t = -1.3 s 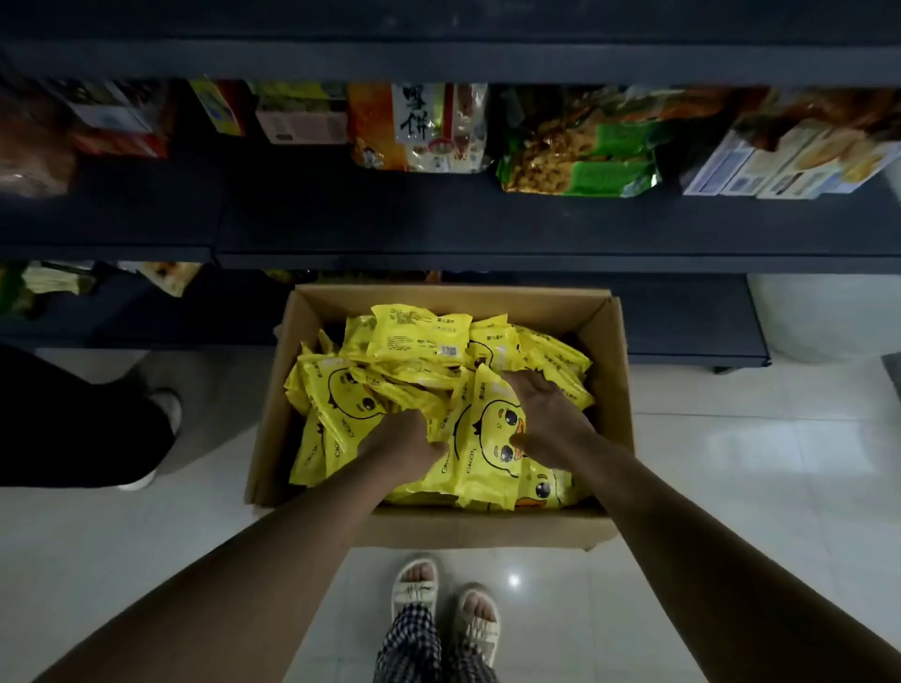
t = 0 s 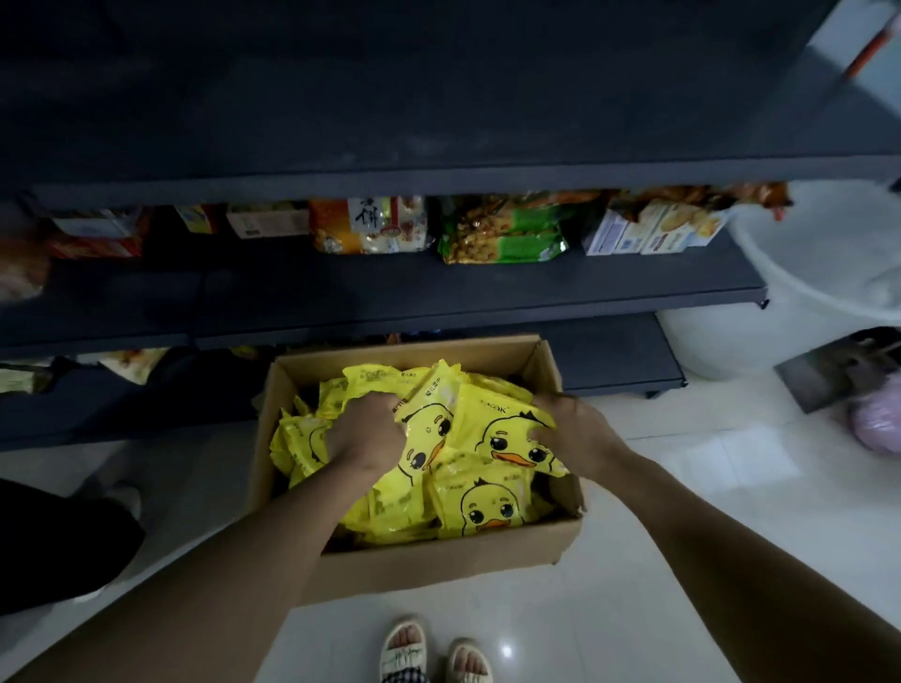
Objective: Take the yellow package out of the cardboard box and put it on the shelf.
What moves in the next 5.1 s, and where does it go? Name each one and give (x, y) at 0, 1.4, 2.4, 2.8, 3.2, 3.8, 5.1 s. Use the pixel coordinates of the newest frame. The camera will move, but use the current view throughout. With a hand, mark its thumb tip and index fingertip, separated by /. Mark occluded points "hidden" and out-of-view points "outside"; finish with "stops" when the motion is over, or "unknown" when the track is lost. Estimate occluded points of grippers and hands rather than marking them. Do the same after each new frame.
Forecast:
yellow duck wipes pack: (504, 430) outside outside outside outside hidden hidden
yellow duck wipes pack: (420, 437) hidden hidden outside outside outside hidden

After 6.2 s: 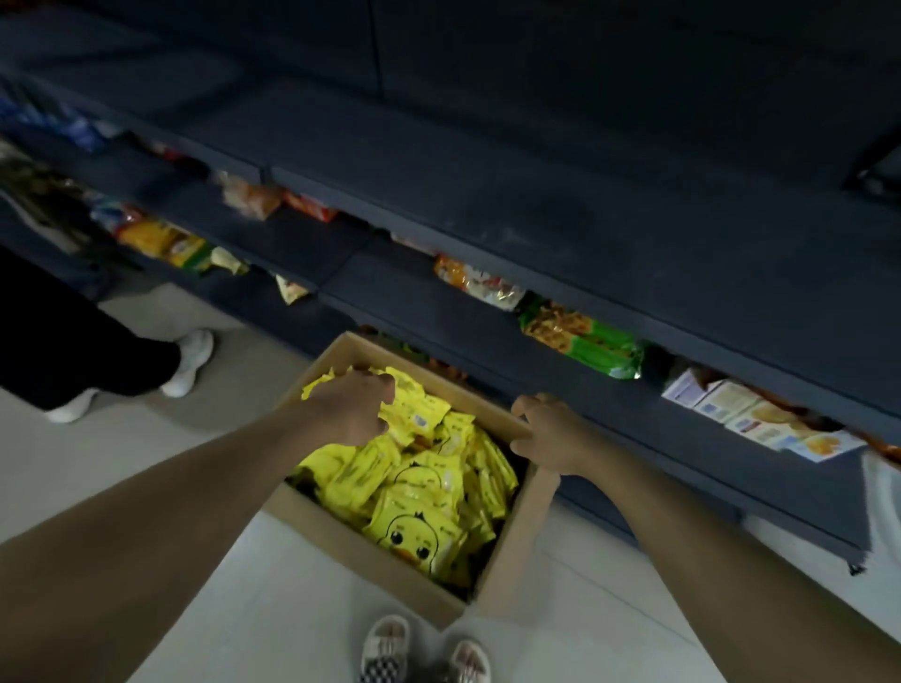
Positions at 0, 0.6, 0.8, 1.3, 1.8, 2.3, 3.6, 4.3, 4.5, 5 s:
yellow duck wipes pack: hidden (395, 431) (395, 431) (414, 440) (459, 442) (475, 442) (491, 463) (491, 470) stops
yellow duck wipes pack: hidden hidden hidden (367, 430) (394, 426) (393, 409) (398, 499) (407, 479) (411, 482) (397, 490)
left hand: (387, 426)/(389, 398) (343, 433)/(353, 410) (333, 427)/(343, 404) (347, 421)/(367, 394) (383, 410)/(388, 407) (386, 391)/(382, 394) (387, 502)/(393, 469) (384, 466)/(372, 457) (410, 460)/(422, 428) (410, 462)/(416, 452)
right hand: (508, 439)/(515, 406) (408, 451)/(420, 429) (382, 427)/(395, 406) (416, 419)/(422, 408) (454, 430)/(472, 408) (480, 427)/(492, 411) (500, 454)/(504, 446) (502, 461)/(509, 450) (498, 459)/(501, 452) (498, 463)/(498, 457)

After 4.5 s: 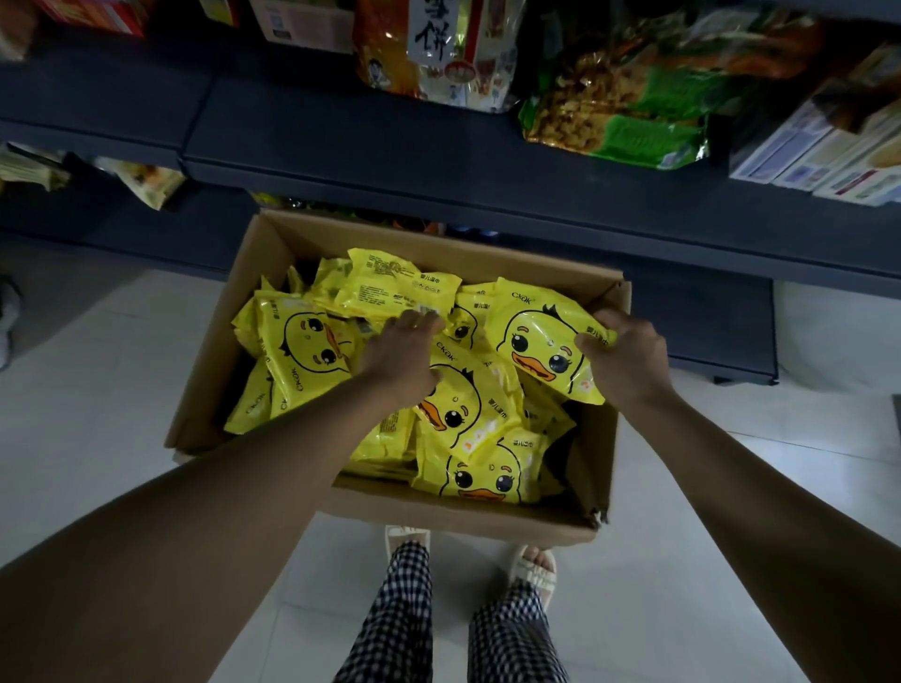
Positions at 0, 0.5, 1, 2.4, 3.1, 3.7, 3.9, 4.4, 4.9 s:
yellow duck wipes pack: (552, 342) (547, 347) (652, 264) hidden hidden hidden hidden hidden hidden
yellow duck wipes pack: (458, 399) (440, 415) (489, 342) hidden hidden hidden hidden hidden hidden
left hand: (443, 369)/(442, 319) (443, 372)/(444, 355) (476, 283)/(487, 261) unknown
right hand: (583, 328)/(580, 316) (585, 334)/(578, 326) (765, 243)/(745, 232) unknown

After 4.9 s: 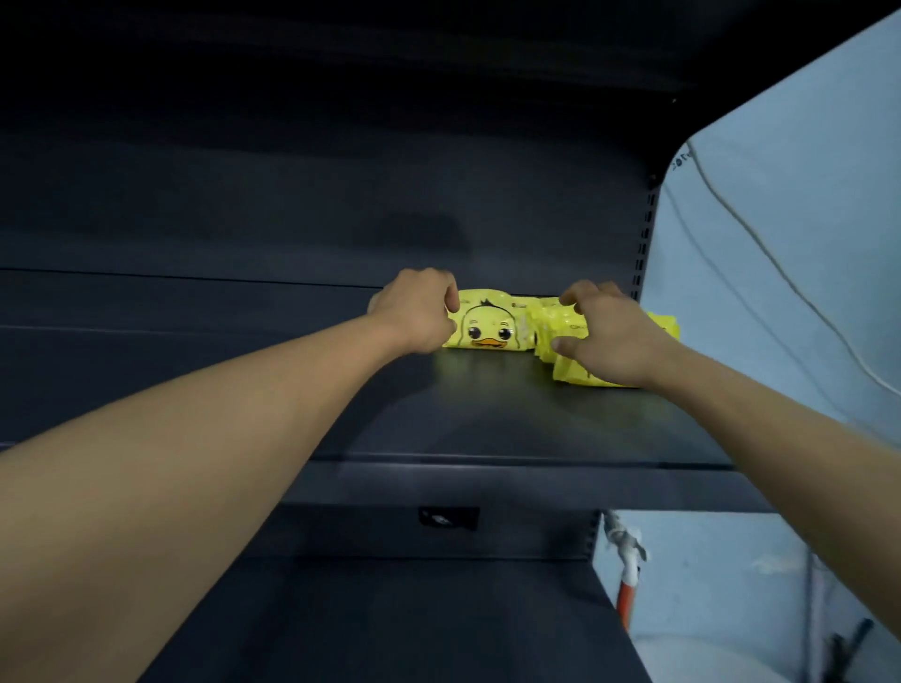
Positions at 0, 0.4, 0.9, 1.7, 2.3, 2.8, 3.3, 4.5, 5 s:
left hand: (450, 322)/(459, 308) (199, 373)/(200, 356) outside outside outside outside outside outside outside
right hand: (549, 339)/(559, 294) (291, 404)/(324, 335) outside outside outside outside outside outside outside

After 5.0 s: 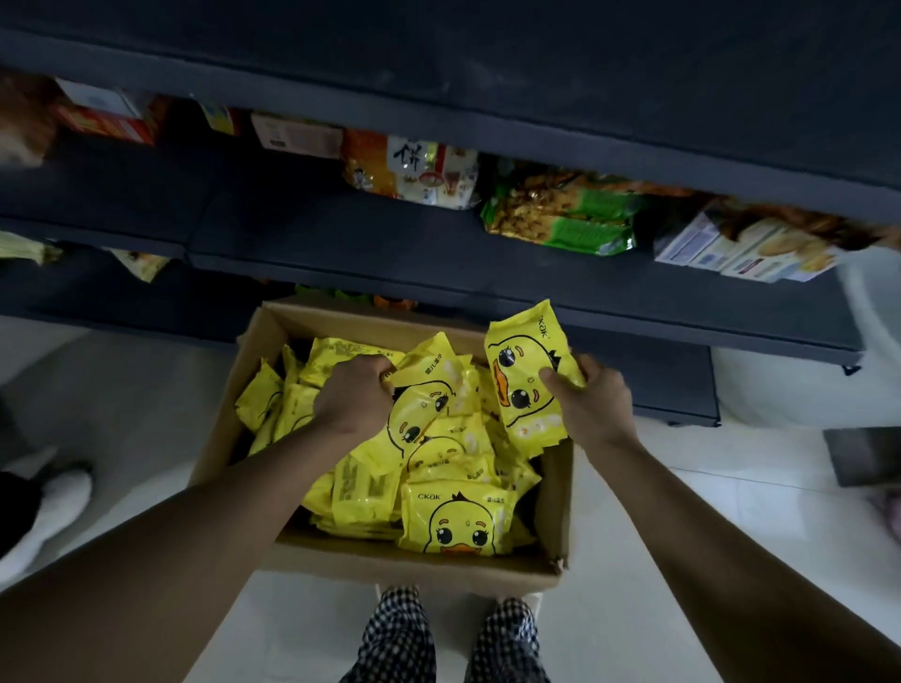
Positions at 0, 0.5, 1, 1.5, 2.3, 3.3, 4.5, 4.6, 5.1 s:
yellow duck wipes pack: (415, 406) (619, 246) hidden hidden hidden hidden hidden hidden hidden
yellow duck wipes pack: (532, 377) (870, 222) hidden hidden hidden hidden hidden hidden hidden
left hand: (387, 375)/(390, 369) (604, 173)/(605, 162) unknown
right hand: (542, 366)/(550, 369) outside unknown

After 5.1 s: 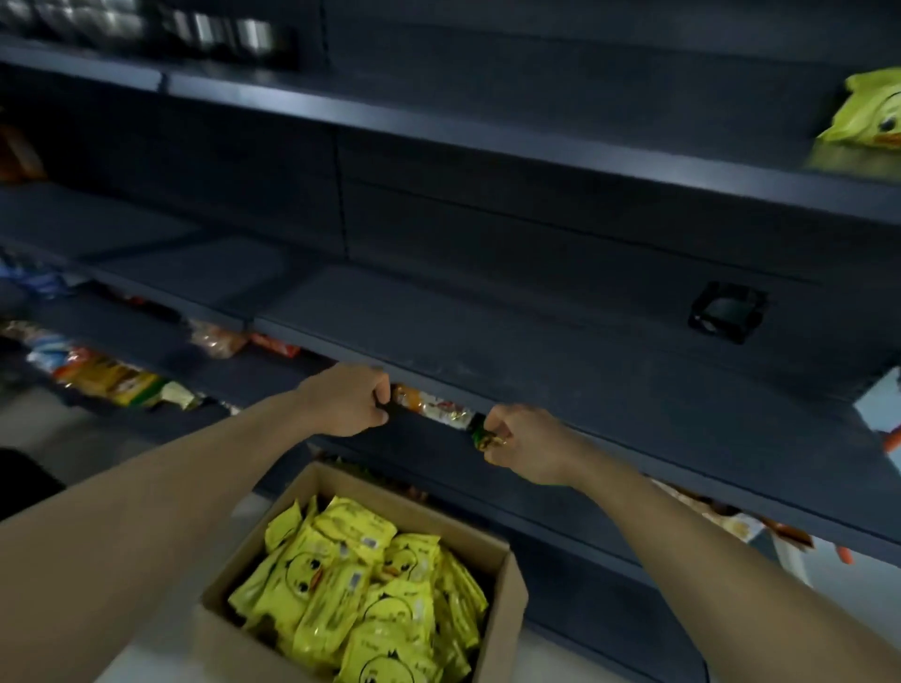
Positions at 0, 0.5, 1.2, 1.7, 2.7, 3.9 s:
yellow duck wipes pack: (387, 659) (387, 659) (387, 659) (381, 659) (468, 587) (788, 340)
yellow duck wipes pack: (394, 608) (394, 608) (394, 608) (397, 605) (401, 634) (577, 337)
left hand: (387, 417)/(386, 404) (330, 539)/(326, 528) (330, 608)/(349, 593) (358, 613)/(375, 603) (393, 607)/(393, 605) (573, 285)/(583, 292)
right hand: (482, 448)/(483, 422) (442, 551)/(445, 536) (407, 661)/(420, 642) (402, 666)/(410, 646) (497, 589)/(498, 579) (873, 330)/(854, 340)

